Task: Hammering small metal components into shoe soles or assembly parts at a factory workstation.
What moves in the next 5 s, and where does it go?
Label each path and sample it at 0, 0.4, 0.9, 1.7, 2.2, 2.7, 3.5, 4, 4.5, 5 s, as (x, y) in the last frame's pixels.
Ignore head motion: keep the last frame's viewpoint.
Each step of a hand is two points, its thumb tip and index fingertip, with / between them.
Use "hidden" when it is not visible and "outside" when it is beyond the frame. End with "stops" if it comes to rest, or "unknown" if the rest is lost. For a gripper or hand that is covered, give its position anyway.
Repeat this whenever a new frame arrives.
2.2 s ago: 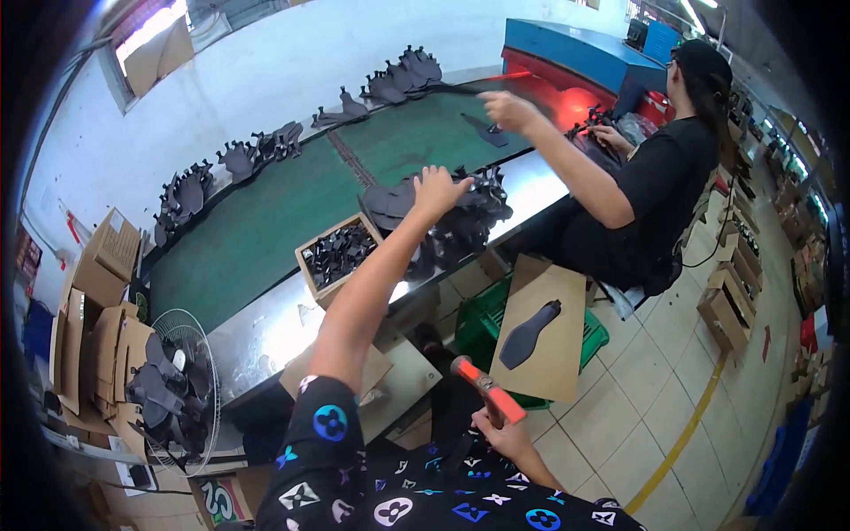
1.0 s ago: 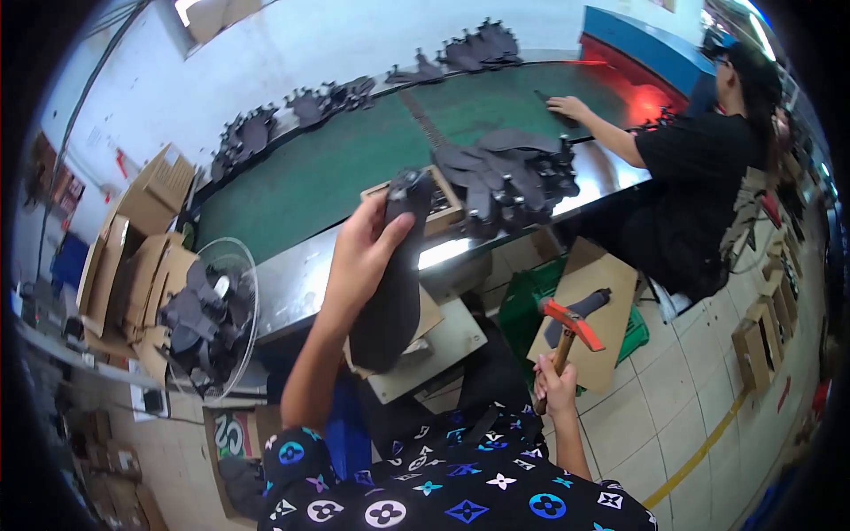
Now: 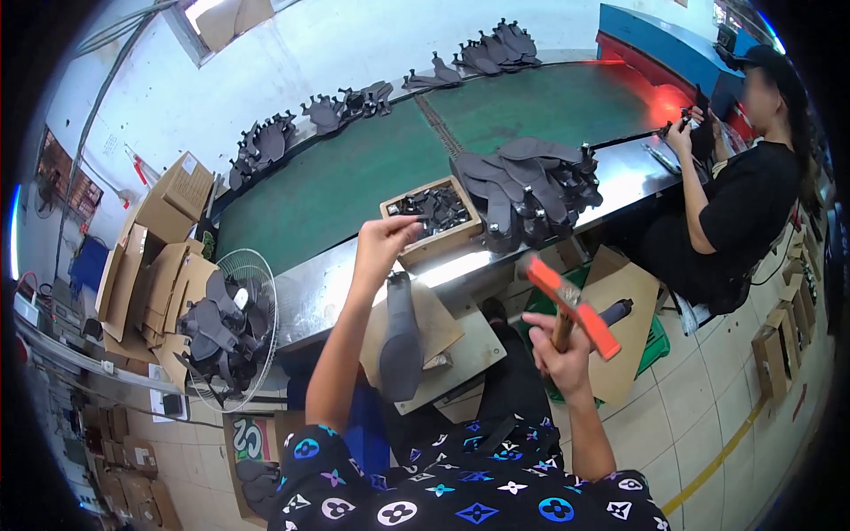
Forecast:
red-headed hammer with wooden handle: (564, 323) (498, 287) (431, 295) (397, 279) (390, 289) (439, 293) (504, 299) (425, 291) (417, 351) (417, 351)
dark gray heeled shoe sole: (401, 339) (401, 339) (406, 339) (433, 363) (432, 364) (426, 361) (424, 364) (428, 402) (394, 457) (392, 431)
small black heel tip: (424, 222) (434, 329) (414, 314) (395, 300) (399, 300) (404, 300) (401, 304) (416, 346) hidden hidden
left hand: (418, 228)/(415, 222) (423, 337)/(415, 326) (394, 274)/(381, 259) (404, 306)/(397, 292) (406, 306)/(398, 295) (403, 309)/(404, 294) (415, 322)/(362, 274) (418, 366)/(417, 362) (420, 437)/(439, 439) (428, 419)/(434, 383)
right hand: (532, 332)/(527, 315) (436, 338)/(435, 314) (439, 324)/(435, 311) (402, 301)/(404, 293) (406, 307)/(403, 296) (435, 330)/(431, 297) (441, 349)/(436, 300) (435, 317)/(426, 289) (420, 400)/(404, 407) (432, 387)/(410, 377)

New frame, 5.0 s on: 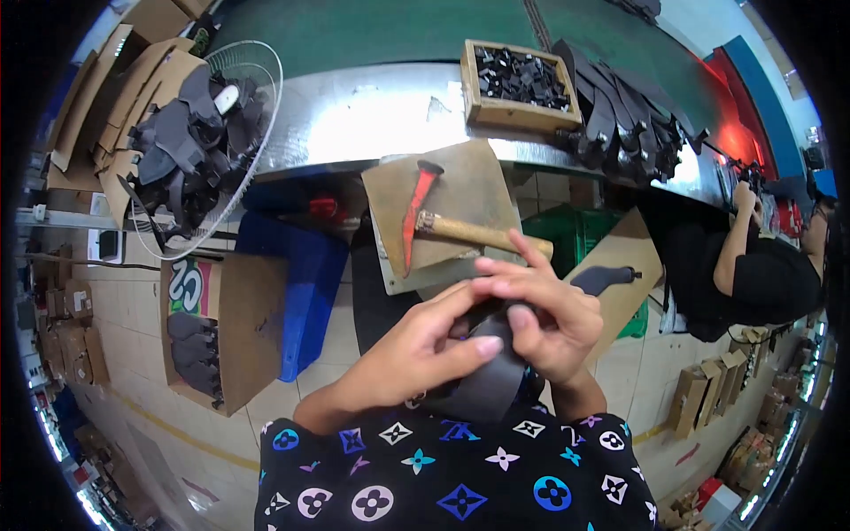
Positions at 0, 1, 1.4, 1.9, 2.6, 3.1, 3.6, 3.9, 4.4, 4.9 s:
red-headed hammer with wooden handle: (452, 228) (452, 228) (452, 228) (499, 240) (639, 337) (624, 318) (633, 323) (636, 332) (637, 310) (672, 274)
dark gray heeled shoe sole: (485, 372) (228, 142) stops
dark gray heeled shoe sole: hidden (591, 107) (591, 107) (591, 107) (591, 107) (420, 188) (451, 231) stops
small black heel tip: hidden hidden hidden hidden hidden hidden hidden hidden (581, 125) (601, 258)
cardboard-topped work block: (441, 207) (434, 210) (473, 208) (460, 201) (467, 203) stops
left hand: (496, 345)/(502, 292) (367, 225)/(385, 208) (406, 210)/(423, 197) (403, 160)/(400, 147) (606, 87)/(604, 76) (427, 74)/(457, 63) (514, 67)/(512, 58) (505, 82)/(502, 69) (568, 132)/(572, 129) (576, 265)/(574, 270)
right hand: (512, 301)/(496, 282) (506, 229)/(501, 224) (525, 240)/(520, 235) (528, 275)/(551, 258) (612, 327)/(597, 345) (589, 306)/(580, 325) (596, 311)/(587, 326) (604, 317)/(593, 332) (600, 297)/(597, 284) (605, 281)/(605, 250)

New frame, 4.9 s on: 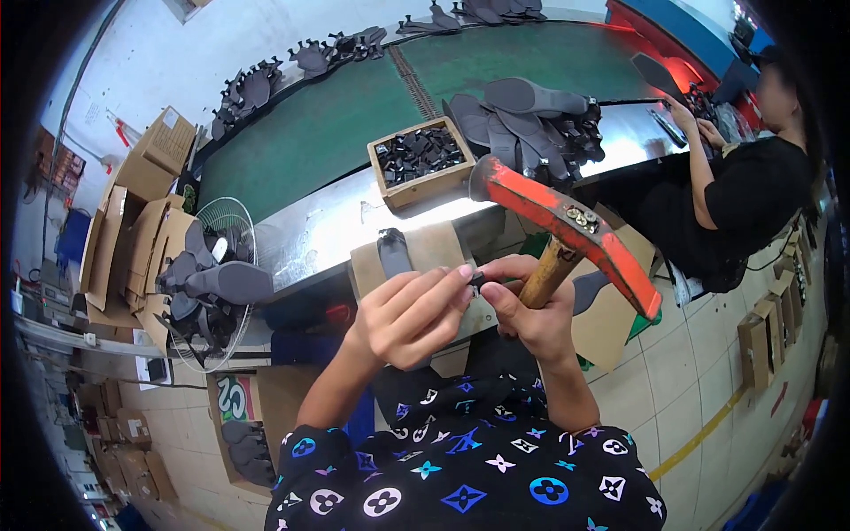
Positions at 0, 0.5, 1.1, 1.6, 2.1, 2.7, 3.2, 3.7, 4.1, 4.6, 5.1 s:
red-headed hammer with wooden handle: (555, 259) (451, 188) (408, 222) (406, 228) (427, 251) (427, 260) (434, 249) (413, 286) stops
dark gray heeled shoe sole: (396, 262) (409, 300) (426, 314) (429, 311) (428, 311) (428, 313) (428, 319) (422, 427) (401, 470) (264, 308) (181, 278)
small black heel tip: (477, 279) (416, 230) (398, 247) (400, 245) (405, 244) (408, 252) (410, 259) (431, 365) (467, 433) hidden hidden
left hand: (457, 294)/(450, 298) (400, 236)/(395, 226) (409, 255)/(404, 239) (403, 252)/(400, 242) (402, 254)/(403, 241) (419, 276)/(366, 224) (405, 261)/(402, 249) (427, 391)/(443, 405) (445, 458)/(459, 461) (171, 323)/(186, 308) (202, 333)/(171, 338)
right hand: (487, 296)/(484, 270) (424, 240)/(428, 235) (407, 246)/(401, 235) (406, 253)/(402, 236) (437, 286)/(431, 252) (438, 290)/(434, 256) (445, 278)/(431, 237) (439, 367)/(417, 344) (472, 451)/(459, 419) (505, 352)/(512, 358) (456, 285)/(456, 279)

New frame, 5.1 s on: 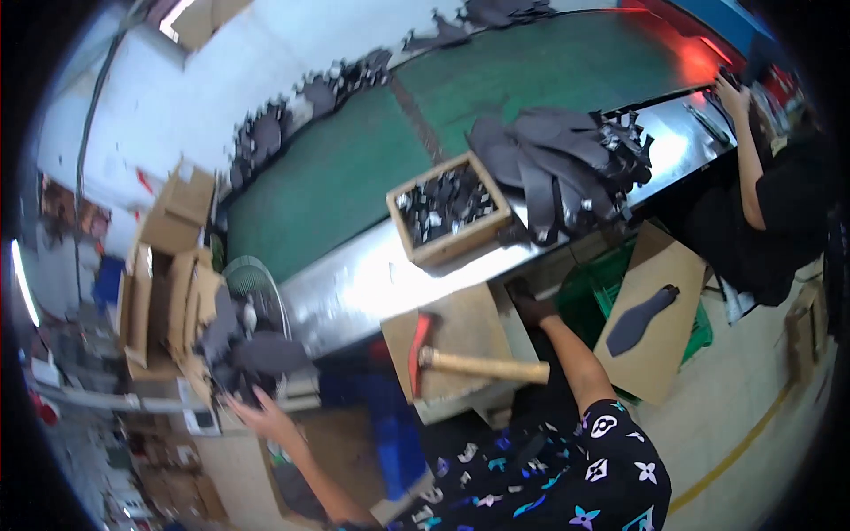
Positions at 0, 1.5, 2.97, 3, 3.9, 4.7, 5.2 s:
red-headed hammer with wooden handle: (456, 362) (456, 362) (582, 294) (575, 295) (473, 266) (455, 302) (469, 313)
dark gray heeled shoe sole: (226, 342) (236, 319) stops
dark gray heeled shoe sole: hidden (463, 432) (458, 432) (458, 432) (481, 384) stops
small black heel tip: hidden hidden (510, 337) (506, 337) (446, 309) (452, 309) (456, 309)
left hand: (253, 389)/(224, 394) (447, 460)/(394, 390) (484, 338)/(476, 336) (491, 355)/(483, 353) (459, 317)/(450, 302) stops
right hand: (516, 307)/(516, 299) (440, 474)/(443, 416) (530, 347)/(522, 322) (518, 346)/(510, 324) (456, 317)/(455, 299) (458, 323)/(453, 307) (473, 371)/(466, 344)

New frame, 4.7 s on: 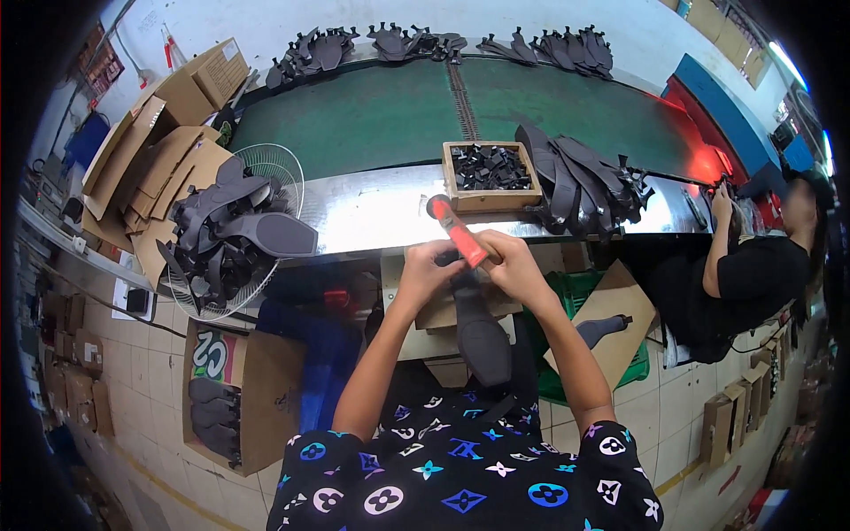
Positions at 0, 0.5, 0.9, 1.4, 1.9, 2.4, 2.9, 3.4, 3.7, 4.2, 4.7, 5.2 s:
red-headed hammer with wooden handle: (469, 244) (512, 236) (550, 265) (598, 277) (483, 261) (487, 282) (487, 282) (487, 282) (480, 278) (579, 380) (587, 330) (596, 288)
dark gray heeled shoe sole: (478, 325) (479, 320) (477, 319) (480, 321) (485, 381) (498, 425) (226, 193) (226, 220) stops
dark gray heeled shoe sole: hidden hidden hidden hidden hidden hidden hidden (547, 179) (382, 251) (477, 305) (473, 311) (473, 311)
small black heel tip: (467, 249) (466, 252) (463, 251) (467, 254) (485, 315) (505, 367) hidden hidden hidden hidden hidden hidden
left hand: (462, 265)/(459, 247) (463, 263)/(466, 248) (464, 268)/(460, 235) (470, 281)/(452, 227) (480, 339)/(483, 333) (500, 395)/(513, 400) (176, 248)/(145, 272) (446, 238)/(409, 188) (386, 249)/(355, 228) (466, 239)/(460, 212) (462, 173)/(460, 168) (465, 172)/(470, 167)
right hand: (474, 258)/(472, 245) (512, 278)/(504, 260) (546, 299)/(547, 259) (552, 310)/(554, 276) (507, 283)/(504, 256) (531, 343)/(488, 374) (629, 189)/(637, 184) (531, 166)/(527, 172) (473, 290)/(503, 242) (563, 379)/(560, 394) (573, 336)/(562, 353) (579, 289)/(562, 302)

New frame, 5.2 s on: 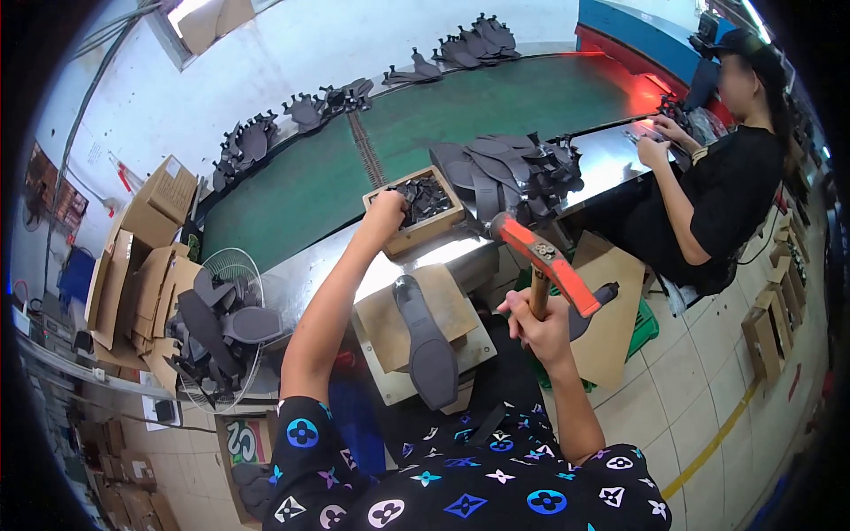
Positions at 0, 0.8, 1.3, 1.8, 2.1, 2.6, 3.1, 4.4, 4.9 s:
red-headed hammer with wooden handle: (541, 281) (468, 270) (409, 259) (401, 274) (434, 279) (426, 283) (447, 271) (395, 334) (395, 334)
dark gray heeled shoe sole: (428, 344) (428, 344) (439, 347) (442, 351) (441, 347) (440, 349) (434, 347) (465, 504) (459, 472)
small black heel tip: hidden (426, 301) (411, 279) (412, 282) (413, 283) (412, 296) (410, 311) (456, 439) (443, 400)
left hand: (398, 214)/(402, 207) (424, 314)/(400, 308) (413, 291)/(405, 277) (414, 290)/(405, 277) (414, 293)/(413, 279) (421, 305)/(371, 257) (416, 326)/(420, 311) (441, 469)/(445, 462) (433, 425)/(442, 422)
right hand: (513, 293)/(505, 309) (435, 314)/(436, 296) (420, 281)/(416, 271) (423, 292)/(411, 269) (448, 310)/(445, 281) (444, 311)/(436, 282) (457, 301)/(449, 264) (452, 442)/(439, 418) (448, 418)/(429, 394)

